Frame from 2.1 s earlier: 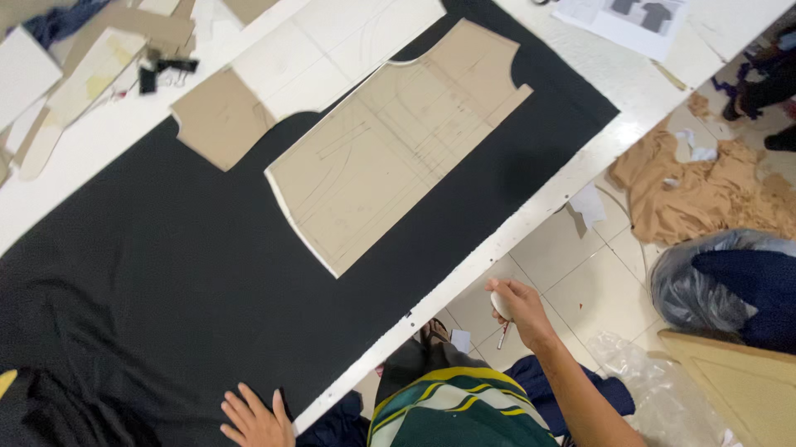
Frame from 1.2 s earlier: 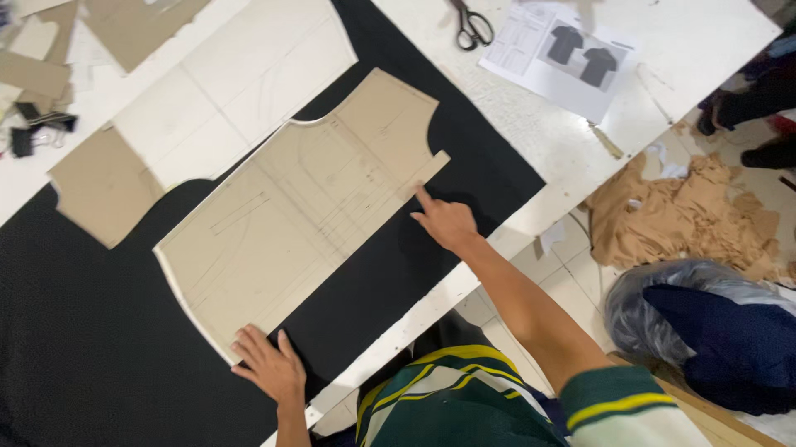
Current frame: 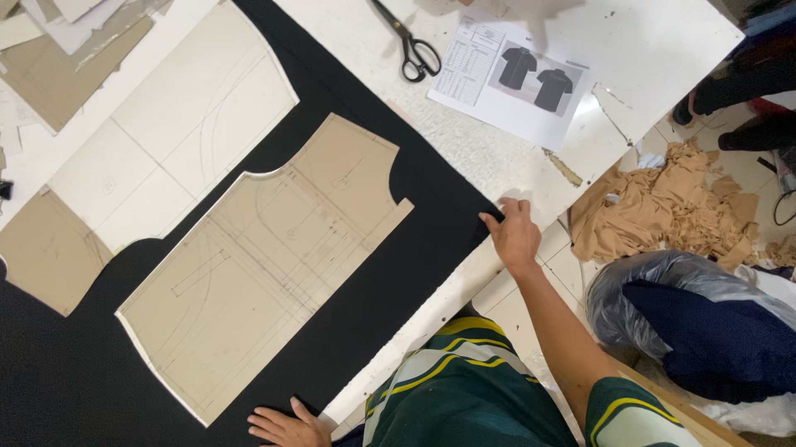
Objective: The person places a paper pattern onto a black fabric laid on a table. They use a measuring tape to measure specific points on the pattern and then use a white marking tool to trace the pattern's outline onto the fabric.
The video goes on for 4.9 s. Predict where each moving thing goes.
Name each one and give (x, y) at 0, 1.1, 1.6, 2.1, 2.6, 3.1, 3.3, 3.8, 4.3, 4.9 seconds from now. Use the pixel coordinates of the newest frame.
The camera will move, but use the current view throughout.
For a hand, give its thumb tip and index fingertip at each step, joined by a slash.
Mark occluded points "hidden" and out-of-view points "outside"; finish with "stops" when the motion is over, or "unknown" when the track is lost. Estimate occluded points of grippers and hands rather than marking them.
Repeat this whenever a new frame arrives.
beige paper shirt pattern: (265, 264) (265, 264) (277, 242) (289, 248) (288, 235) (278, 245) (280, 243) (281, 254) (284, 259) (287, 261)
left hand: (291, 395)/(252, 410) (286, 345)/(254, 352) (290, 315)/(257, 312) (304, 327)/(270, 321) (300, 317)/(263, 316) (294, 314)/(258, 320) (294, 313)/(258, 321) (300, 320)/(265, 328) (302, 321)/(267, 330) (306, 320)/(272, 329)
right hand: (482, 216)/(501, 203) (463, 202)/(468, 180) (383, 236)/(380, 199) (395, 240)/(394, 203) (411, 231)/(401, 199) (410, 235)/(397, 203) (412, 236)/(399, 206) (416, 239)/(405, 208) (449, 219)/(445, 185) (464, 209)/(461, 174)

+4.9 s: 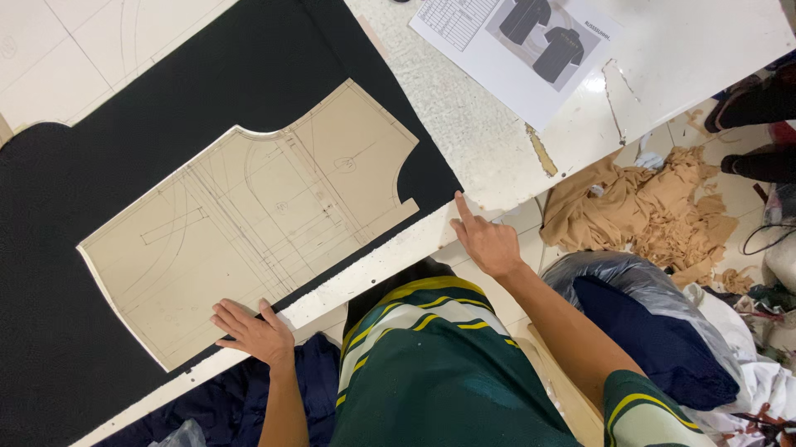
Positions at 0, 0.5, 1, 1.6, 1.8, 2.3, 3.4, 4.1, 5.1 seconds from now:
right hand: (454, 226)/(461, 192) (457, 221)/(465, 188) (458, 218)/(466, 187) (469, 203)/(483, 177) (468, 202)/(481, 178) (473, 190)/(486, 171) (401, 177)/(397, 145) (414, 170)/(412, 139) (417, 172)/(411, 143)

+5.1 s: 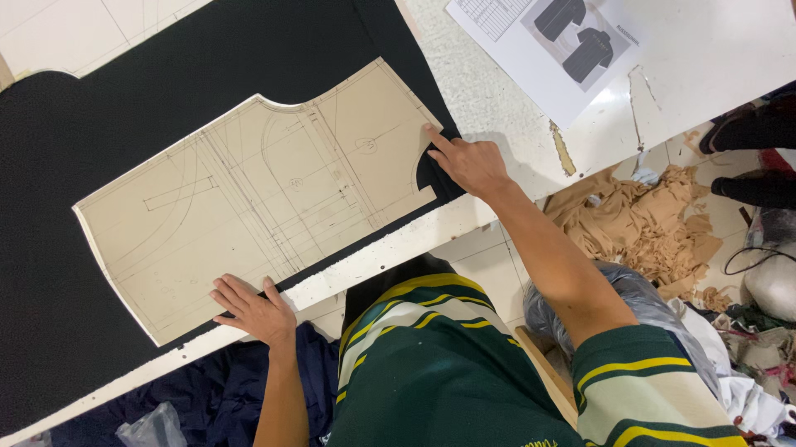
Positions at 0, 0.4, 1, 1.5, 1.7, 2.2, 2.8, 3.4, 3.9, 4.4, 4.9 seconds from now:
beige paper shirt pattern: (259, 200) (258, 199) (258, 199) (257, 192) (251, 195) (260, 189) (261, 197) (261, 203) (262, 201) (231, 205) (237, 201)
left hand: (266, 279)/(224, 278) (266, 278)/(223, 278) (264, 277)/(223, 276) (263, 273)/(218, 273) (260, 271)/(214, 273) (260, 270)/(214, 272) (260, 270)/(216, 272) (259, 274)/(212, 278) (226, 288)/(178, 290) (218, 289)/(173, 290) (216, 291)/(173, 292)
right hand: (434, 155)/(430, 125) (435, 153)/(431, 122) (435, 151)/(434, 119) (431, 184)/(424, 155) (412, 219)/(400, 193) (414, 221)/(403, 194) (415, 220)/(404, 194) (386, 242)/(369, 219) (391, 242)/(376, 218) (382, 243)/(370, 219) (373, 256)/(382, 252)

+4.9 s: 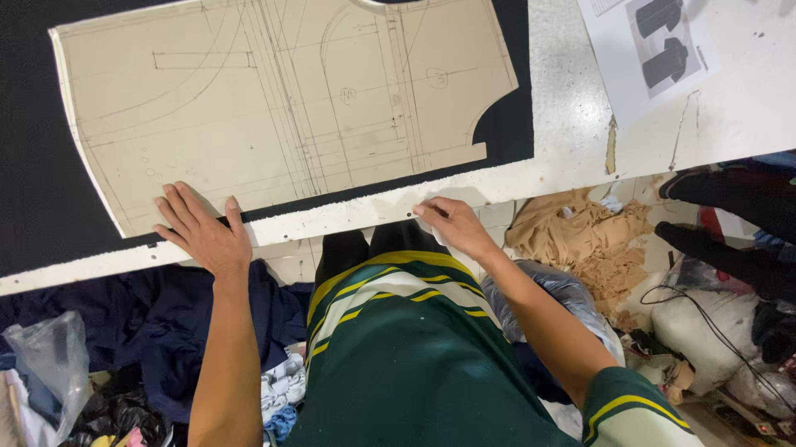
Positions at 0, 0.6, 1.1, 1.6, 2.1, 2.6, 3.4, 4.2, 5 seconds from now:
beige paper shirt pattern: (284, 106) (283, 99) (294, 102) (322, 103) (280, 114) (279, 120) (315, 114) (317, 116) (288, 151)
white tailor's chalk: hidden hidden hidden (397, 178) (343, 186) (341, 185) (349, 188) (353, 190) (267, 203)
left hand: (232, 197)/(178, 185) (230, 194)/(176, 181) (235, 192)/(180, 176) (242, 196)/(191, 176) (246, 198)/(195, 176) (244, 199)/(195, 176) (241, 196)/(203, 171) (228, 200)/(202, 174) (149, 225)/(157, 179)
right hand: (420, 209)/(423, 210) (428, 183)/(436, 148) (442, 177)/(453, 152) (394, 186)/(400, 173) (353, 192)/(338, 176) (349, 191)/(335, 175) (354, 196)/(346, 178) (359, 196)/(351, 181) (275, 212)/(267, 202)

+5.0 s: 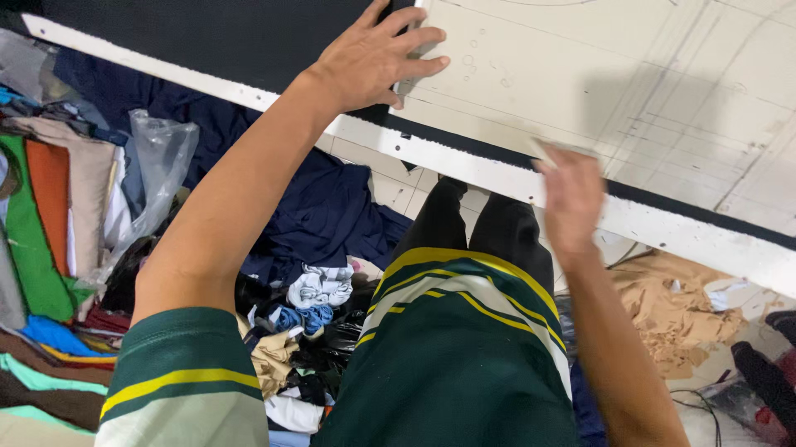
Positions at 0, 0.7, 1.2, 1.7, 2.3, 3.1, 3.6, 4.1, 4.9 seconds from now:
white tailor's chalk: (545, 153) (385, 120) (441, 138) (576, 187) (523, 168) (594, 196) (594, 200) (606, 205) (670, 232)
left hand: (394, 105)/(444, 64) (386, 103)/(439, 58) (384, 102)/(442, 58) (393, 103)/(447, 65) (536, 129)/(566, 131) (529, 127)/(568, 134) (596, 169)/(621, 171) (593, 173)/(640, 178) (664, 201)/(684, 201)
right hand: (544, 165)/(548, 152) (400, 129)/(393, 113) (461, 153)/(455, 133) (579, 194)/(586, 184) (535, 178)/(540, 168) (612, 205)/(610, 195) (607, 215)/(610, 201) (620, 218)/(621, 202) (681, 248)/(685, 232)

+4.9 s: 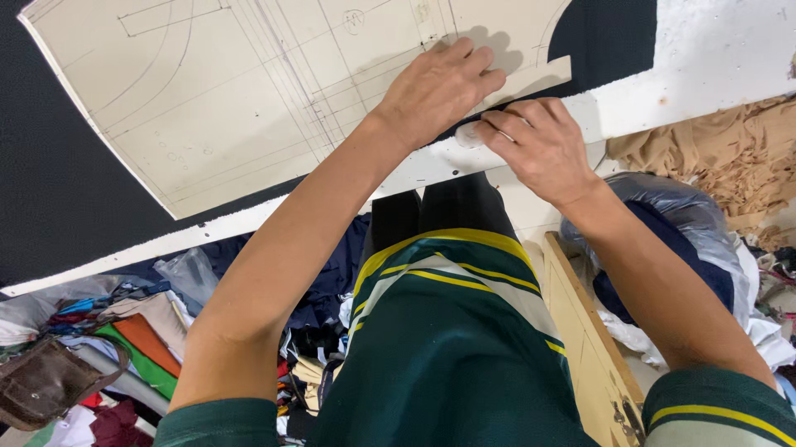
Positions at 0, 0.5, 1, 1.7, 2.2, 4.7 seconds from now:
white tailor's chalk: (469, 134) (495, 112) (644, 39) (637, 85) (626, 88) hidden
left hand: (467, 93)/(485, 78) (461, 86)/(511, 62) (449, 89)/(520, 55) (448, 101)/(481, 65) (454, 99)/(491, 61) outside
right hand: (496, 140)/(482, 125) (518, 110)/(509, 100) (666, 47)/(667, 32) (632, 95)/(640, 83) (619, 93)/(630, 81) (81, 150)/(116, 147)

